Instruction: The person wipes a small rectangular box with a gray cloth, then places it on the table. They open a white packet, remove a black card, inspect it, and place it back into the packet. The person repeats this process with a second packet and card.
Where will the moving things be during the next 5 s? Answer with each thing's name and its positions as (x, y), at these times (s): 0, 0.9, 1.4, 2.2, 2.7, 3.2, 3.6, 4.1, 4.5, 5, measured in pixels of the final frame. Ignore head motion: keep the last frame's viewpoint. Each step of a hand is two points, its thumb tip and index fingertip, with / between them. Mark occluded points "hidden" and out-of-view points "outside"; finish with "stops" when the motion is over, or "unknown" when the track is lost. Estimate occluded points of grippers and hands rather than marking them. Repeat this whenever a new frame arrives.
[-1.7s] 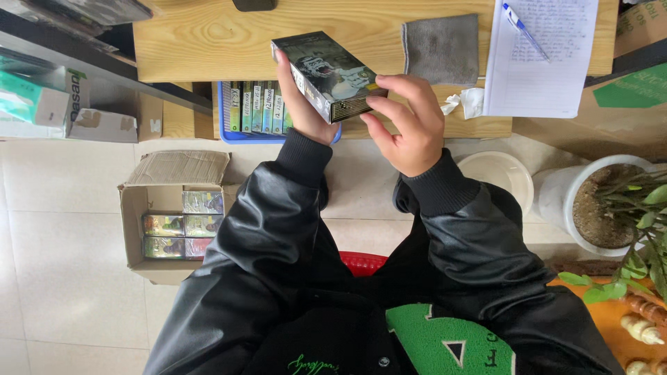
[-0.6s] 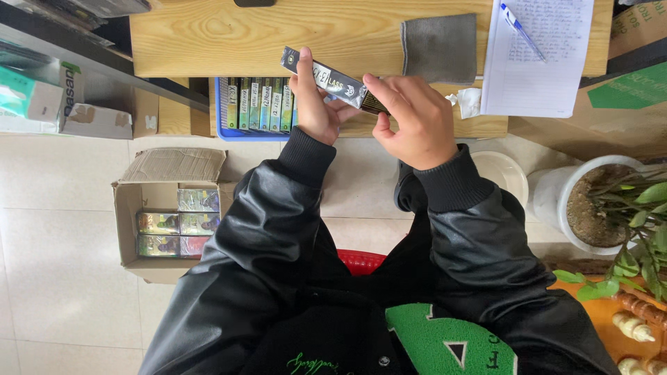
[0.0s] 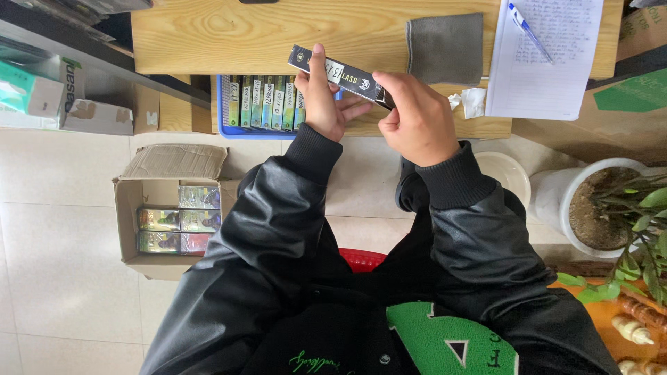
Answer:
dark gorilla-print box: (338, 75) (328, 79) (322, 76) (342, 65) (290, 45) (321, 69) (317, 49) (306, 41) (311, 25) (313, 23)
stack of white packets: hidden (364, 92) (364, 91) (382, 87) (392, 85) (436, 54) (438, 54) (431, 51) (432, 44) (419, 43)
left hand: (315, 53)/(322, 75) (296, 53)/(336, 48) (286, 50)/(328, 35) (337, 78)/(272, 43) (255, 65)/(240, 73) (310, 56)/(319, 45) (300, 36)/(290, 36) (315, 52)/(293, 18) (334, 71)/(320, 32) (350, 47)/(336, 26)
right hand: (408, 117)/(379, 78) (411, 98)/(396, 93) (380, 99)/(383, 90) (404, 96)/(395, 71) (417, 80)/(415, 77) (476, 70)/(482, 58) (477, 70)/(482, 63) (471, 68)/(475, 68) (468, 67)/(474, 63) (444, 77)/(461, 72)

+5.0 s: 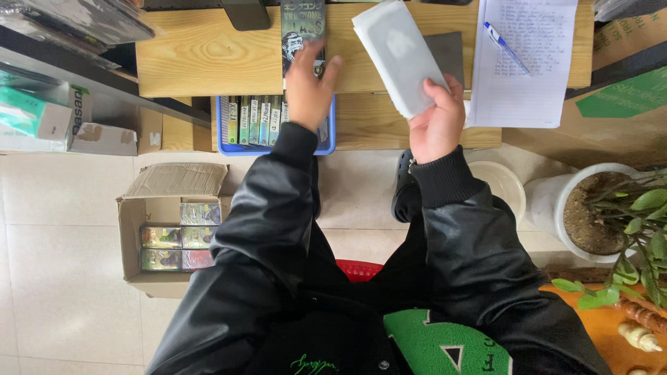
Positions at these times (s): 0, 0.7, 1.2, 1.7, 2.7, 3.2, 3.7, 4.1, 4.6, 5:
stack of white packets: (401, 58) (367, 58) (361, 60) (363, 61) (357, 57) (354, 63) (356, 62) (357, 62) (357, 63) (347, 66)
white packet sleeve: hidden hidden hidden hidden hidden hidden hidden hidden (366, 61) (386, 65)
left hand: (338, 64)/(325, 46) (360, 82)/(358, 57) (358, 85)/(346, 43) (360, 84)/(356, 65) (359, 75)/(350, 61) (374, 115)/(360, 78) (353, 110)/(356, 74) (362, 119)/(355, 79) (366, 122)/(349, 82) (361, 114)/(349, 86)
right hand: (427, 88)/(442, 83) (383, 81)/(383, 77) (378, 82)/(379, 75) (378, 85)/(379, 80) (373, 91)/(374, 86) (372, 86)/(368, 85) (402, 89)/(402, 65) (394, 78)/(396, 63) (372, 93)/(381, 94) (402, 92)/(399, 100)

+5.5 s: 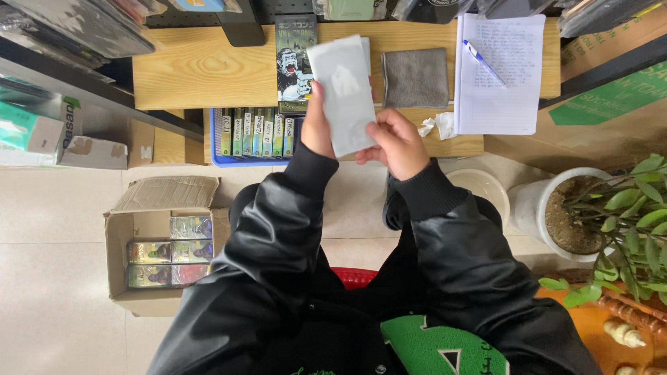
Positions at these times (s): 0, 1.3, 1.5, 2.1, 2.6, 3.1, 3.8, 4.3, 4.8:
white packet sleeve: (343, 96) (353, 114) (355, 114) (348, 111) (368, 136) (388, 166) (397, 178) (389, 178) (370, 198)
black screen protector card: hidden (352, 63) (354, 59) (345, 53) (378, 77) (409, 109) (441, 101) (431, 110) (379, 146)
left hand: (333, 105)/(357, 93) (326, 97)/(384, 111) (327, 98)/(386, 115) (316, 93)/(378, 109) (344, 108)/(401, 142) (366, 133)/(421, 164) (382, 153)/(424, 188) (378, 143)/(428, 164) (356, 126)/(407, 146)
right hand: (370, 128)/(369, 131) (352, 159)/(355, 156) (355, 158)/(358, 154) (348, 161)/(354, 163) (433, 103)/(404, 89) (447, 120)/(399, 83) (499, 76)/(463, 50) (491, 72)/(454, 54) (417, 98)/(389, 91)

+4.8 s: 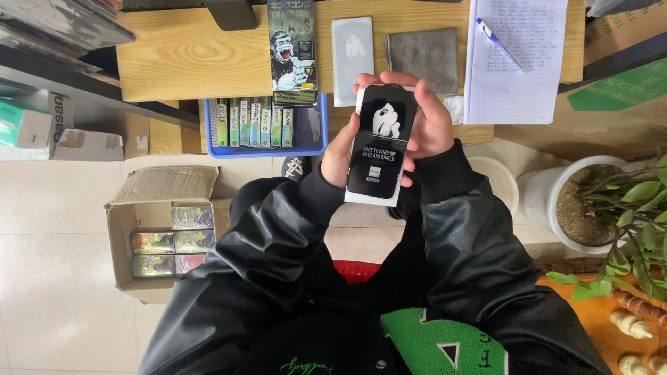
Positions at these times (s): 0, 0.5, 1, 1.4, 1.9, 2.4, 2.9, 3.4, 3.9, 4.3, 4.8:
white packet sleeve: (370, 198) (361, 188) (355, 183) (328, 171) (319, 165) (348, 186) (328, 171) (337, 176) (349, 188) (339, 177) (342, 178)
black screen protector card: (380, 142) (372, 129) (365, 123) (340, 107) (325, 99) (370, 130) (340, 103) (354, 112) (372, 133) (356, 114) (357, 116)
left hand: (355, 119)/(411, 141) (344, 113)/(398, 117) (341, 105)/(375, 100) (309, 89)/(349, 76) (294, 82)/(337, 74) (348, 108)/(396, 130) (313, 90)/(360, 89) (322, 90)/(369, 81) (353, 109)/(401, 131) (329, 96)/(370, 86) (331, 94)/(370, 84)
right hand: (423, 89)/(391, 82) (421, 80)/(419, 64) (385, 129)/(375, 80) (348, 174)/(327, 128) (341, 193)/(313, 155) (403, 131)/(376, 91) (338, 206)/(315, 155) (353, 174)/(328, 133) (405, 130)/(388, 81) (358, 179)/(342, 131) (357, 176)/(332, 132)

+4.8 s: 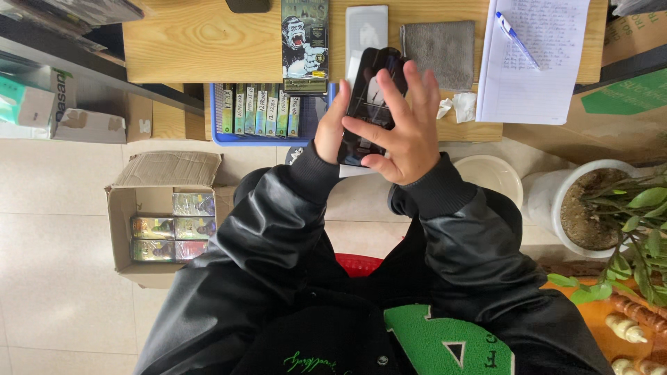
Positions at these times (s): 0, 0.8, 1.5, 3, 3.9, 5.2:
white packet sleeve: (351, 171) (361, 183) (359, 178) (331, 139) (337, 140) (349, 112)
black screen protector card: (371, 107) (392, 130) (380, 118) (325, 73) (325, 78) (368, 108)
left hand: (346, 83)/(386, 75) (379, 106)/(412, 146) (354, 101)/(405, 126) (294, 63)/(343, 47) (285, 63)/(306, 30) (354, 96)/(365, 48)
right hand: (369, 169)/(344, 123) (420, 131)/(403, 76) (421, 125)/(416, 63) (377, 189)/(351, 144) (388, 174)/(368, 128) (384, 172)/(358, 135)

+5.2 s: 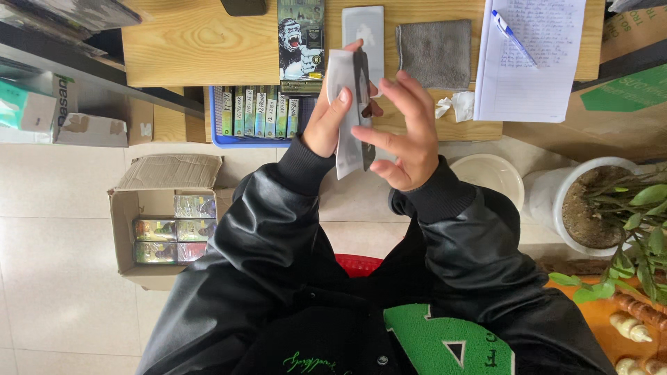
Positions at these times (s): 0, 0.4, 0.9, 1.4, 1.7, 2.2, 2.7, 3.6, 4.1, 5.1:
white packet sleeve: (345, 112) (373, 122) (371, 116) (354, 106) (360, 110) (360, 113) (362, 115) (361, 117) (360, 117) (330, 93)
black screen protector card: (364, 108) (384, 140) (385, 120) (417, 118) (414, 121) (413, 117) (409, 117) (405, 115) (405, 114) (418, 107)
left hand: (349, 96)/(361, 48) (397, 145)/(398, 83) (402, 141)/(382, 67) (366, 98)/(359, 57) (376, 105)/(372, 63) (367, 103)/(386, 86) (368, 98)/(383, 88) (373, 97)/(381, 91) (372, 96)/(379, 93) (335, 76)/(341, 66)
right hand: (380, 172)/(354, 135) (415, 139)/(390, 100) (393, 109)/(401, 63) (463, 90)/(420, 56) (460, 97)/(415, 61) (458, 90)/(413, 61) (446, 94)/(412, 64) (447, 87)/(408, 64) (443, 90)/(406, 65) (460, 87)/(429, 53)

